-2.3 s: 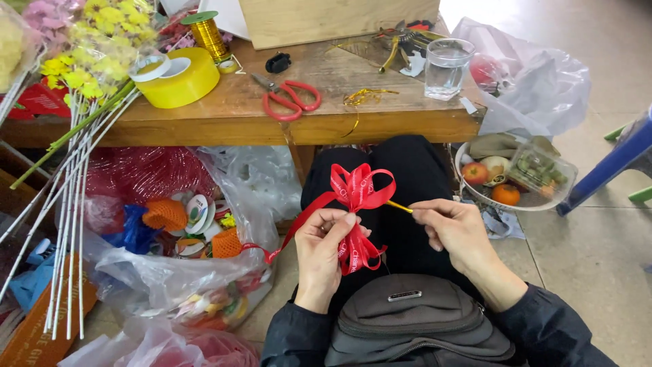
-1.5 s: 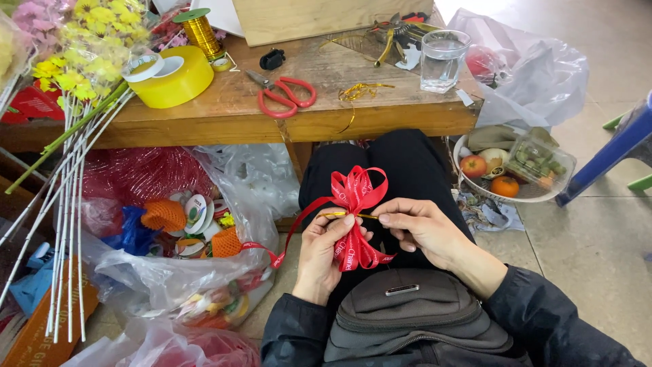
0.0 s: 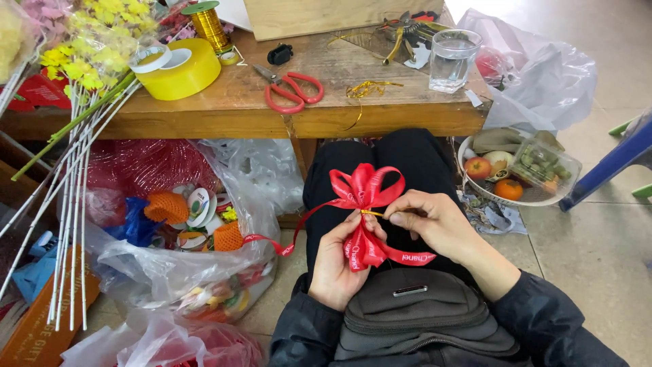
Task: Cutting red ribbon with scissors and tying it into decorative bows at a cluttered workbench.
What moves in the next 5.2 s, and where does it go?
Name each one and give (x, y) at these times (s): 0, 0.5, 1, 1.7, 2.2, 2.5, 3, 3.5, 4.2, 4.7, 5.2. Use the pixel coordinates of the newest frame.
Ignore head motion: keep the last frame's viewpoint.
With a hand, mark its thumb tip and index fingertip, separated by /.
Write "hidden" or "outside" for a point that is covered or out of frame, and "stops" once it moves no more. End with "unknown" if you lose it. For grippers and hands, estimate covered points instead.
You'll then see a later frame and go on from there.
red ribbon bow: (364, 212) (356, 218) (319, 210) (360, 218) (365, 215) (365, 214) (359, 211) (359, 212) (382, 215) (400, 213) (401, 213)
gold twist tie: (373, 213) (372, 218) (374, 203) (396, 199) (391, 200) (393, 192) (387, 193) (385, 191) (396, 181) (414, 158) (377, 183)
left hand: (362, 217)/(363, 211) (365, 216)/(361, 216) (345, 218)/(353, 219) (366, 209)/(369, 206) (371, 209)/(375, 211) (370, 209)/(372, 208) (362, 205)/(363, 205) (362, 204)/(362, 206) (387, 218)/(393, 213) (399, 222)/(394, 231) (384, 222)/(387, 217)
right hand: (390, 217)/(387, 216) (385, 218)/(381, 219) (391, 203)/(384, 188) (395, 215)/(387, 209) (391, 206)/(383, 203) (397, 195)/(400, 183) (393, 211)/(388, 204) (387, 209)/(386, 208) (394, 200)/(392, 202) (400, 183)/(400, 188) (393, 202)/(392, 198)

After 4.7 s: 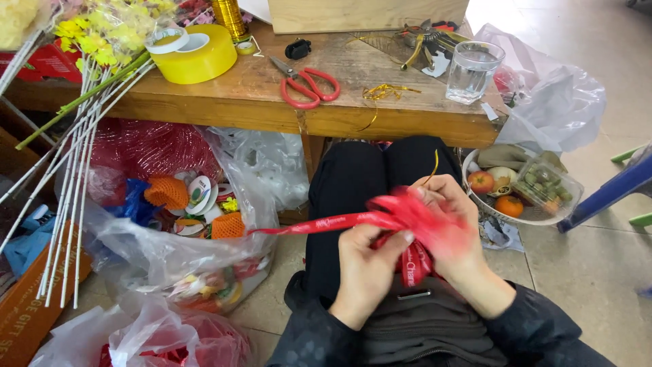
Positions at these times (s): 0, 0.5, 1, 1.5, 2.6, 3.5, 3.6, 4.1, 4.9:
red ribbon bow: (413, 224) (412, 224) (387, 222) (395, 224) (395, 224) (395, 215) (398, 216) (398, 212) (389, 217)
gold twist tie: (432, 171) (390, 192) hidden hidden hidden (375, 162) (376, 166) (375, 171) (350, 181)
left hand: (411, 234)/(405, 242) (396, 232)/(399, 227) (390, 226)/(386, 217) (398, 233)/(392, 220) (395, 233)/(393, 223) (387, 220)/(380, 209) (376, 214)/(356, 198) (362, 199)/(366, 193) (387, 224)/(378, 213)
right hand: (415, 195)/(414, 200) (404, 212)/(403, 209) (395, 220)/(397, 216) (397, 210)/(394, 215) (407, 220)/(403, 225) (403, 200)/(397, 198) (407, 202)/(399, 198) (399, 194)/(394, 198) (395, 224)/(390, 195)

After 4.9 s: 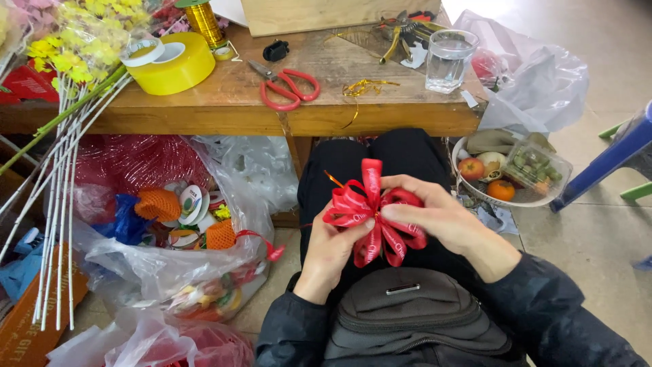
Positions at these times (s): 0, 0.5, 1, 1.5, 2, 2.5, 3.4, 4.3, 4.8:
red ribbon bow: (376, 213) (372, 210) (380, 211) (362, 213) (357, 210) (362, 213) (370, 219) (379, 222) (373, 216)
gold twist tie: (334, 180) (339, 165) (361, 173) (347, 165) (321, 167) (329, 167) (360, 174) (361, 169) (348, 167)
left hand: (374, 220)/(365, 210) (345, 200)/(345, 201) (353, 204)/(352, 206) (366, 215)/(354, 206) (355, 206)/(344, 197) (358, 210)/(349, 202) (365, 214)/(358, 205) (384, 223)/(375, 214) (364, 214)/(361, 215)
right hand: (381, 220)/(375, 191) (374, 198)/(375, 200) (377, 194)/(377, 197) (387, 218)/(385, 189) (390, 223)/(388, 191) (406, 207)/(394, 194) (399, 210)/(399, 202) (389, 205)/(387, 181) (426, 169)/(395, 172)

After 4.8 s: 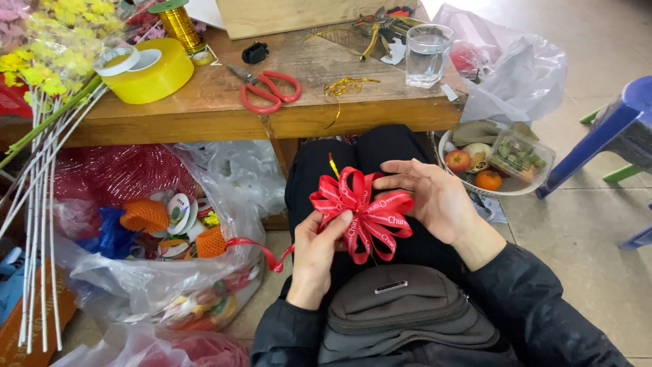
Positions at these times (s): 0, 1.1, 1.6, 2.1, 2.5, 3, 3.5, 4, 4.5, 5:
red ribbon bow: (361, 213) (369, 203) (375, 199) (409, 171) (370, 161) (340, 197) (338, 197) (381, 140) (328, 145) (334, 141)
gold twist tie: (333, 165) (363, 150) (376, 144) (393, 107) hidden hidden hidden hidden hidden hidden
red-handled scissors: (264, 88) (264, 88) (264, 88) (264, 88) (264, 88) (251, 90) (295, 74) (467, 219) (402, 224) (410, 223)
left hand: (352, 211)/(349, 213) (342, 203)/(341, 201) (349, 211)/(342, 199) (340, 211)/(338, 187) (359, 216)/(348, 208) (321, 221)/(332, 207) (331, 225)/(327, 197) (382, 168)/(378, 108) (351, 181)/(335, 116) (355, 178)/(339, 115)
right hand: (410, 162)/(381, 167) (373, 179)/(374, 181) (385, 172)/(387, 173) (419, 147)/(420, 148) (364, 133)/(366, 117) (265, 97)/(273, 98) (309, 88)/(303, 79) (483, 218)/(428, 195) (404, 223)/(369, 209) (409, 223)/(374, 212)

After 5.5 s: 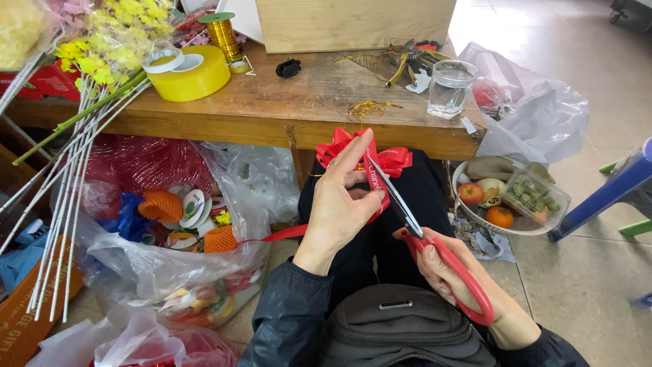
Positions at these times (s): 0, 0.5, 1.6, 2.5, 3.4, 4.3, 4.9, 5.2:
red ribbon bow: (362, 156) (328, 149) (336, 161) (258, 175) hidden hidden hidden hidden
red-handled scissors: (427, 245) (442, 248) (414, 234) (451, 223) (421, 207) (305, 101) (318, 104) (318, 104)
long red ribbon strip: hidden hidden hidden hidden (248, 273) (276, 260) (353, 144) (437, 160)
left hand: (377, 194)/(370, 133) (348, 166)/(325, 122) (358, 184)/(331, 134) (206, 193)/(219, 157) (94, 299)/(85, 337) (262, 233)/(262, 230) (270, 140)/(263, 108) (426, 192)/(416, 154)
right hand: (426, 245)/(392, 237) (447, 245)/(401, 236) (417, 222)/(378, 219) (436, 228)/(433, 202) (407, 222)/(419, 185) (307, 97)/(318, 91) (432, 175)/(419, 195) (471, 173)/(454, 192)

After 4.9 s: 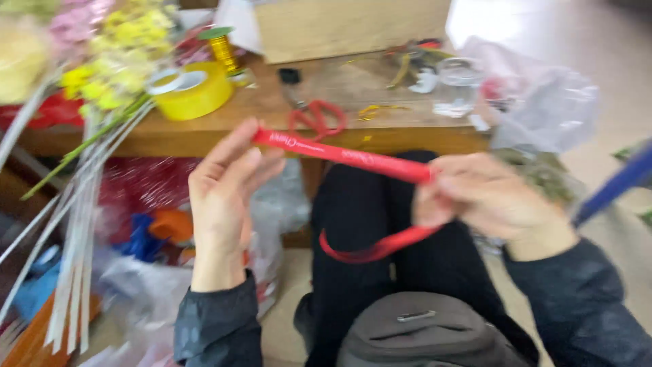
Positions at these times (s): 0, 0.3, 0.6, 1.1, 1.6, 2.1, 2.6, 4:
long red ribbon strip: (351, 158) (438, 167) (430, 179) (408, 185) (407, 185) (409, 184) (406, 189) (418, 198)
left hand: (269, 160)/(259, 128) (430, 200)/(417, 162) (378, 183)/(379, 173) (398, 201)/(397, 186) (397, 202)/(387, 184) (404, 203)/(394, 188) (401, 205)/(397, 203) (406, 216)/(415, 196)
right hand: (435, 185)/(423, 204) (473, 179)/(458, 199) (483, 185)/(466, 189) (417, 196)/(415, 192) (406, 185)/(411, 181) (406, 183)/(414, 173) (405, 197)/(406, 196) (407, 207)/(403, 203)

